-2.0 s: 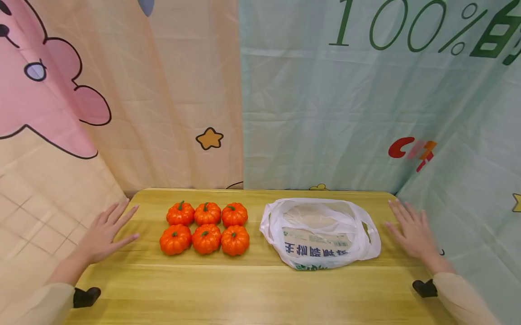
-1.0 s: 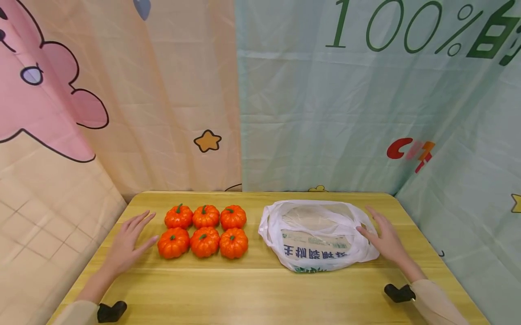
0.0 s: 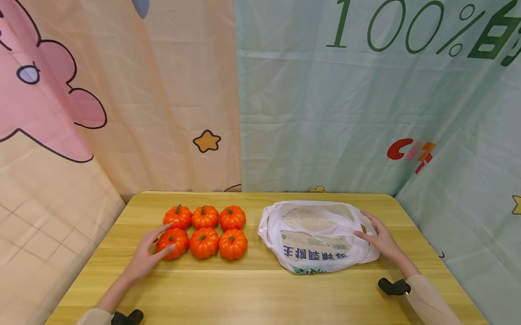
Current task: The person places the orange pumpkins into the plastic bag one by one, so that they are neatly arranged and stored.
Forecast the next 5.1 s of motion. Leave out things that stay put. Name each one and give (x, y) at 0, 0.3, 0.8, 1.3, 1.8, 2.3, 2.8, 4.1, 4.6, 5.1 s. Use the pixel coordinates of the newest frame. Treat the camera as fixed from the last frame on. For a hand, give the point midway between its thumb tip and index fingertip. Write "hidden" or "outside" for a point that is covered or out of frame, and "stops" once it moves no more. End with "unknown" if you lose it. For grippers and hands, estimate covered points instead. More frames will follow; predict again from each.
small orange pumpkin: (173, 244) (173, 244) (173, 243) (172, 243) (173, 242) (172, 243) (172, 244) (185, 233) (203, 228) (233, 221)
left hand: (170, 237) (171, 238) (173, 239) (171, 242) (170, 242) (170, 242) (168, 244) (181, 233) (200, 228) (229, 221)
right hand: (359, 222) (357, 224) (354, 226) stops

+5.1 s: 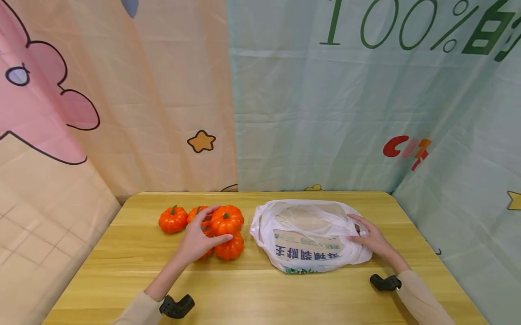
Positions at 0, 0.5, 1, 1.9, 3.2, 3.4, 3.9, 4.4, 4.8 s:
small orange pumpkin: (227, 221) (258, 222) (283, 221) (316, 214) (329, 220) stops
left hand: (223, 222) (256, 223) (282, 221) (316, 212) (329, 218) stops

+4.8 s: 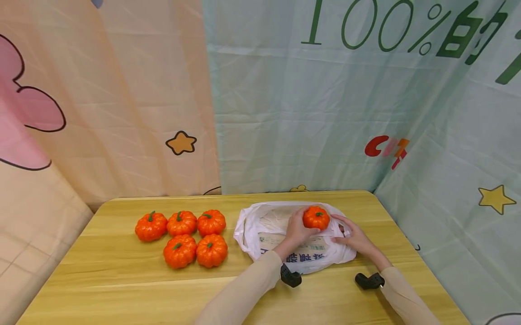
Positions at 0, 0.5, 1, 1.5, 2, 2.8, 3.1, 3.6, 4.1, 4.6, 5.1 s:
left hand: (313, 218) (309, 219) (303, 217) (289, 213) (267, 211) (223, 214) (209, 214) (185, 217) (159, 221) (144, 219) (142, 218)

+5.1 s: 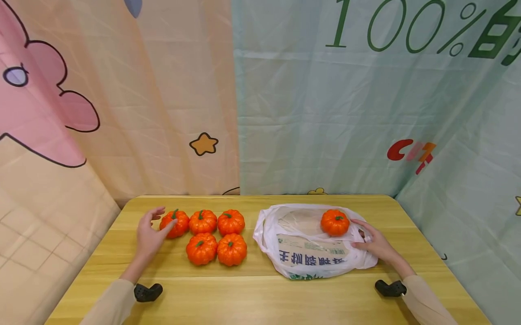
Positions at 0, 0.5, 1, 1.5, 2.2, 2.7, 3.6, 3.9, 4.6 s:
small orange pumpkin: (174, 224) (174, 224) (175, 222) (174, 223) (174, 226) (174, 227) (168, 223) (170, 221) (202, 214)
left hand: (166, 216) (170, 218) (171, 219) (170, 220) (170, 223) (170, 224) (165, 222) (166, 219) (200, 210)

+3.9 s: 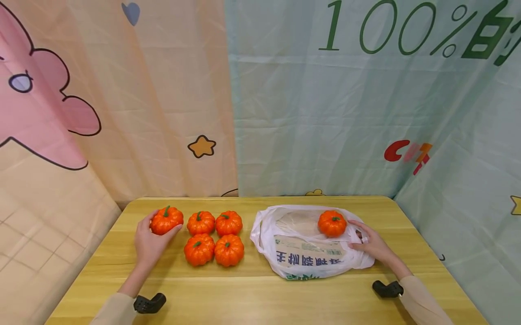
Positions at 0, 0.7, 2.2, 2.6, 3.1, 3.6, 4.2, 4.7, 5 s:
small orange pumpkin: (167, 221) (198, 214) (281, 222) (294, 224) (302, 225) stops
left hand: (165, 220) (197, 211) (282, 220) (295, 222) (302, 224) (309, 221) (307, 221) (304, 221) (302, 223)

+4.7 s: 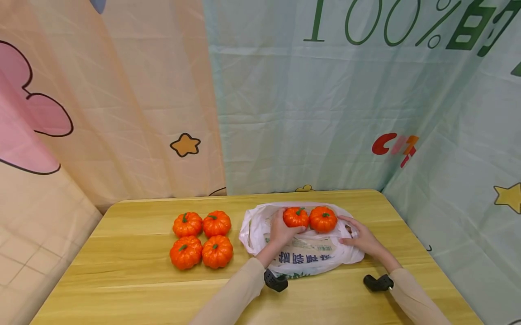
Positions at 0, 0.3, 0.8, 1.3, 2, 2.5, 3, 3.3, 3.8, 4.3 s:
left hand: (294, 218) (292, 220) (292, 220) (292, 220) (278, 217) (256, 219) (234, 222) (219, 223) (192, 226) (177, 236)

